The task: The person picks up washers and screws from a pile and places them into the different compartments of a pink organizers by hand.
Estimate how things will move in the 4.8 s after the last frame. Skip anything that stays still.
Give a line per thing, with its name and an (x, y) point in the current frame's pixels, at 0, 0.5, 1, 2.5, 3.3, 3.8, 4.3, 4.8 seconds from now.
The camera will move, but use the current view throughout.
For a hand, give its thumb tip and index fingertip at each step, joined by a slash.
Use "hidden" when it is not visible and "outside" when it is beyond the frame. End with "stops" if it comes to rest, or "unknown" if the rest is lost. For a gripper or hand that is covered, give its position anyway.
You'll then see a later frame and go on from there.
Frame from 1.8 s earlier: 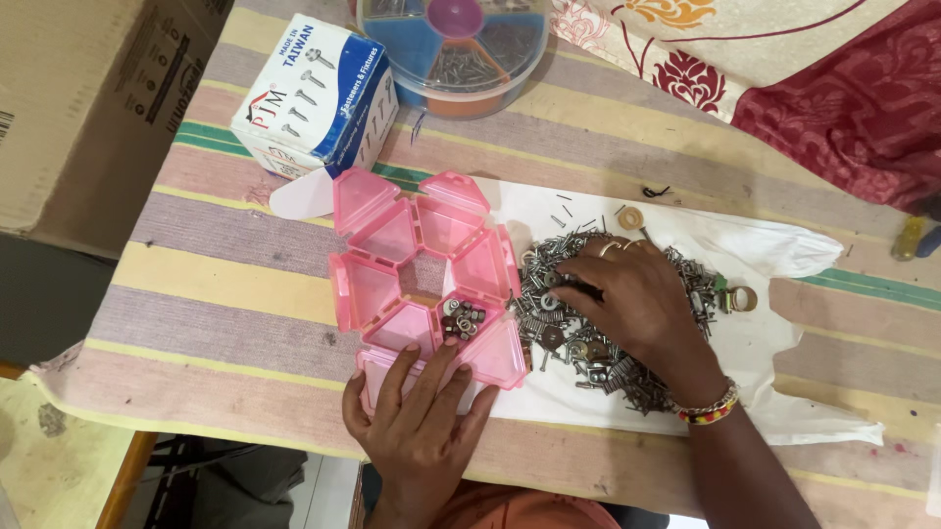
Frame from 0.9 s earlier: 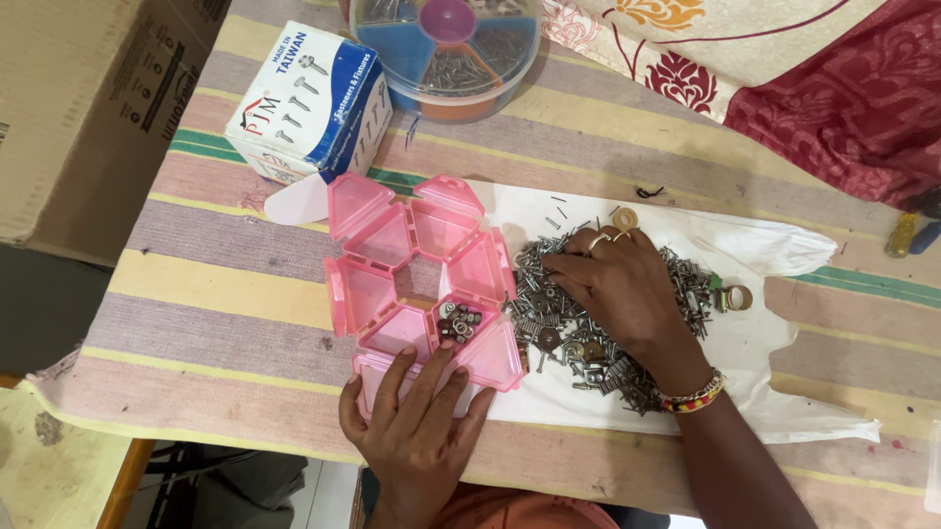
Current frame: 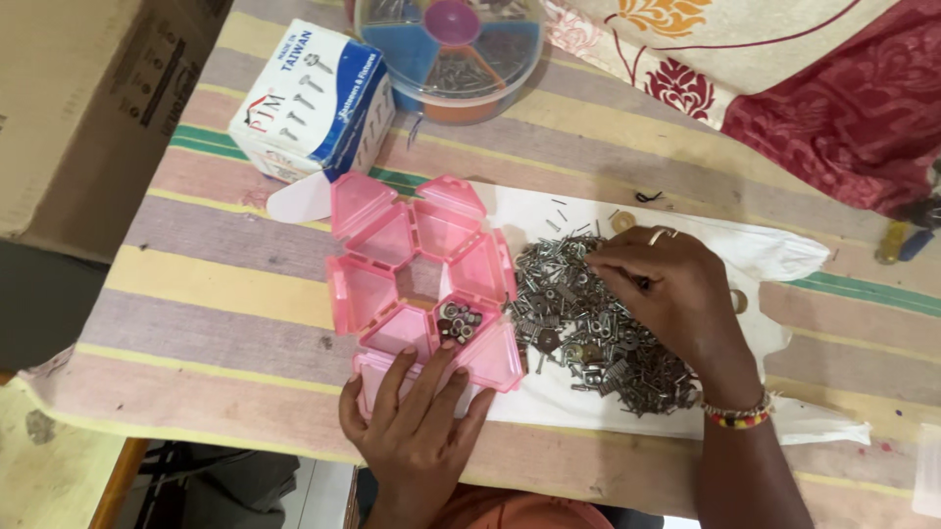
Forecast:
small metal nut: hidden (566, 272) (509, 316) hidden hidden hidden hidden hidden
small metal nut: hidden hidden hidden hidden hidden (572, 263) (496, 310) hidden
right hand: (591, 278)/(582, 259) (572, 284)/(572, 273) (522, 323)/(517, 312) (579, 278)/(568, 266) (569, 272)/(566, 252) (575, 274)/(577, 258) (499, 330)/(494, 309) (540, 253)/(539, 247)

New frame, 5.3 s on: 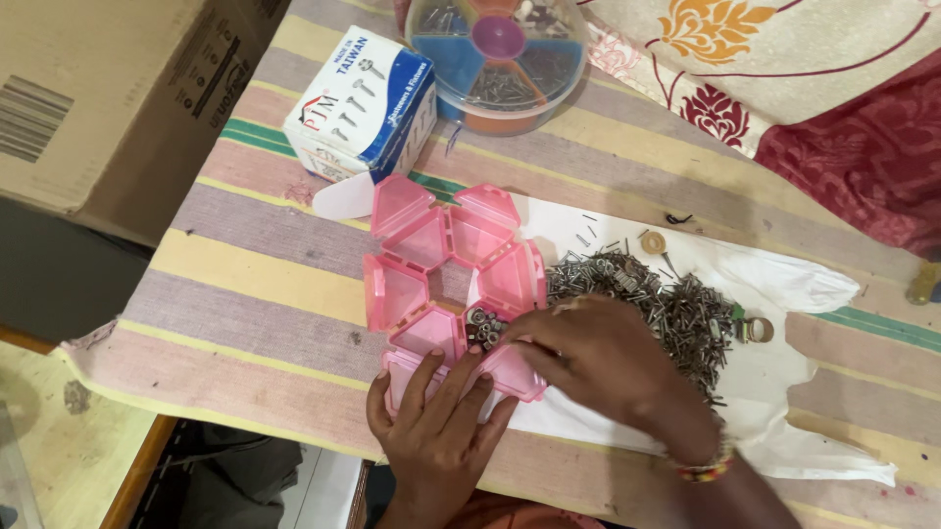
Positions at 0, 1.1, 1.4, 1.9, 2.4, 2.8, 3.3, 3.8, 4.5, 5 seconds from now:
small metal nut: hidden hidden hidden hidden hidden hidden (611, 287) (542, 328) hidden hidden
right hand: (524, 353)/(518, 335) (604, 279)/(605, 267) (595, 296)/(599, 282) (541, 323)/(540, 305) (625, 300)/(622, 285) (624, 295)/(620, 279) (617, 301)/(613, 283) (557, 342)/(548, 323) (654, 316)/(650, 305) (637, 321)/(639, 306)

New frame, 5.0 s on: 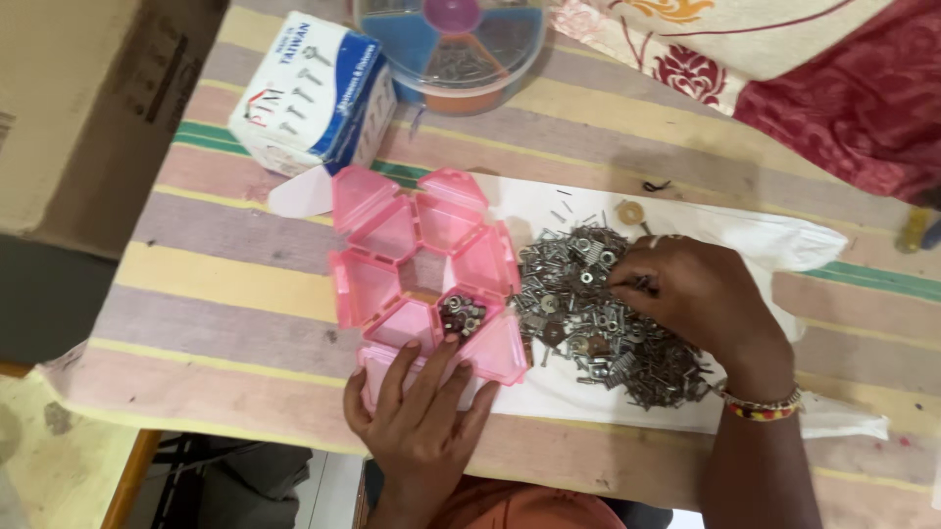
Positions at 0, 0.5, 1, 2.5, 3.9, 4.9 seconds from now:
right hand: (615, 297)/(617, 281) (591, 306)/(582, 286) (590, 304)/(580, 295) (573, 327)/(566, 308) (577, 314)/(574, 296) (579, 307)/(574, 288)

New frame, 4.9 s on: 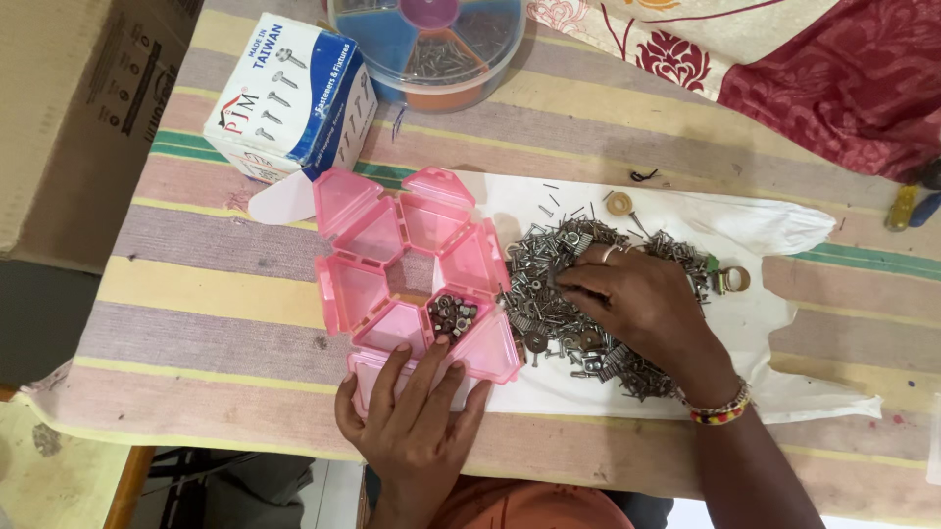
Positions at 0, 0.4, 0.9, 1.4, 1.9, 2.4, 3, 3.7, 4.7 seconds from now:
small metal nut: (557, 284) (513, 317) hidden hidden hidden hidden hidden hidden hidden
right hand: (571, 301)/(566, 283) (532, 332)/(520, 309) (601, 267)/(597, 246) (580, 301)/(580, 289) (585, 292)/(585, 283) (581, 299)/(575, 287) (569, 329)/(558, 314) (618, 414)/(606, 392) (591, 352)/(586, 334)

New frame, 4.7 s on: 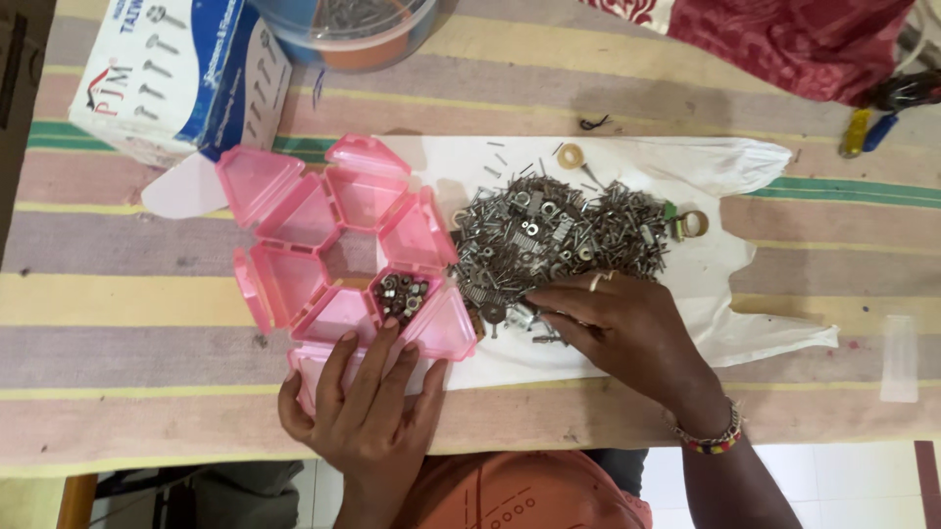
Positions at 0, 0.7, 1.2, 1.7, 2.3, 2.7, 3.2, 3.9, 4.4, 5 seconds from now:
small metal nut: hidden hidden hidden hidden hidden (552, 277) (527, 295) hidden hidden hidden
small metal nut: hidden hidden hidden hidden hidden hidden hidden hidden (524, 287) (492, 302)
right hand: (550, 319)/(544, 300) (559, 294)/(551, 274) (538, 298)/(527, 280) (545, 293)/(534, 276) (472, 286)/(456, 263) (563, 287)/(556, 278) (528, 305)/(529, 287) (559, 283)/(553, 269) (524, 296)/(529, 283) (503, 312)/(492, 293)

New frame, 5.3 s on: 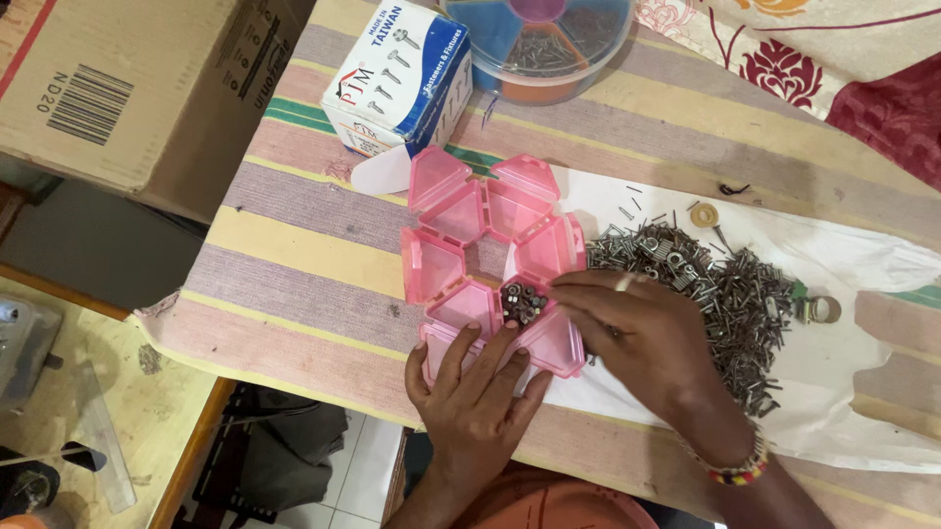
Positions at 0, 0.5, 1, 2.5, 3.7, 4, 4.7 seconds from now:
right hand: (567, 318)/(558, 292) (661, 331)/(656, 316) (668, 339)/(667, 322) (665, 312)/(654, 294) (650, 311)/(646, 293) (633, 327)/(636, 310) (667, 315)/(661, 298)

